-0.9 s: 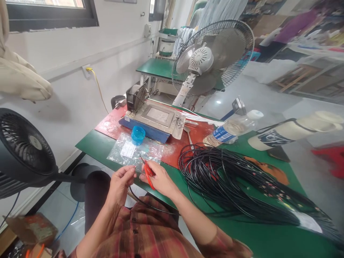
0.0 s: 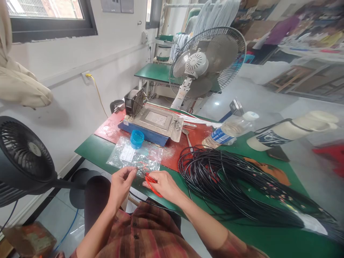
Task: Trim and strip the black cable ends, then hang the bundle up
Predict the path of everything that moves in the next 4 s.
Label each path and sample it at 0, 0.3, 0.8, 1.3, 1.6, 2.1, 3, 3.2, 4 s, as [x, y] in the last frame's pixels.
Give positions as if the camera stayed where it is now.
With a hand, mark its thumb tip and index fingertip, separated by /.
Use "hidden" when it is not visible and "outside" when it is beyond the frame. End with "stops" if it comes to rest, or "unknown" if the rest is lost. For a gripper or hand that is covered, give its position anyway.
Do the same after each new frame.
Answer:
red-handled scissors: [150, 181] [150, 181] [147, 172] [148, 170] [147, 173] [146, 173] [149, 172] stops
left hand: [143, 171]/[144, 174] [142, 173]/[143, 169] [145, 176]/[146, 175] [145, 175]/[146, 180] [144, 176]/[147, 178] [144, 176]/[147, 181] [144, 177]/[146, 180] [146, 179]/[149, 181] [144, 176]/[145, 183]
right hand: [150, 183]/[162, 188] [150, 180]/[162, 186] [145, 171]/[149, 178] [147, 169]/[151, 177] [146, 171]/[148, 179] [147, 170]/[148, 180] [148, 173]/[151, 180] stops

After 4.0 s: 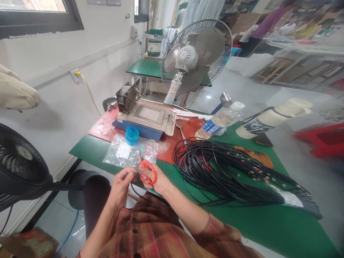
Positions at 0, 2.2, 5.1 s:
red-handled scissors: [146, 168] [143, 130] [158, 107]
single black cable: [142, 197] [175, 145] [177, 137]
left hand: [140, 172]/[142, 178] [118, 195]/[122, 191] unknown
right hand: [146, 170]/[149, 173] [148, 130]/[147, 132] [163, 107]/[167, 113]

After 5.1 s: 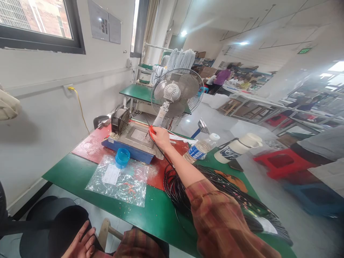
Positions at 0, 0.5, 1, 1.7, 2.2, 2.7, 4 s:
red-handled scissors: [152, 130] [151, 131] [152, 131] [153, 133] [132, 159] [149, 161] hidden
single black cable: [169, 161] [169, 161] [168, 162] [167, 165] [156, 186] [157, 185] hidden
right hand: [156, 131]/[160, 137] [156, 131]/[160, 137] [157, 131]/[160, 137] [157, 133]/[157, 138] [138, 157]/[139, 163] [148, 158]/[147, 157] unknown

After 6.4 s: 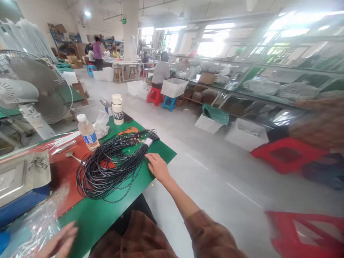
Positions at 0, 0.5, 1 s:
bundle of black cables: [114, 165] [119, 148] [124, 156]
right hand: [157, 163]/[151, 156] [150, 153]/[144, 149] [155, 155]/[152, 153]

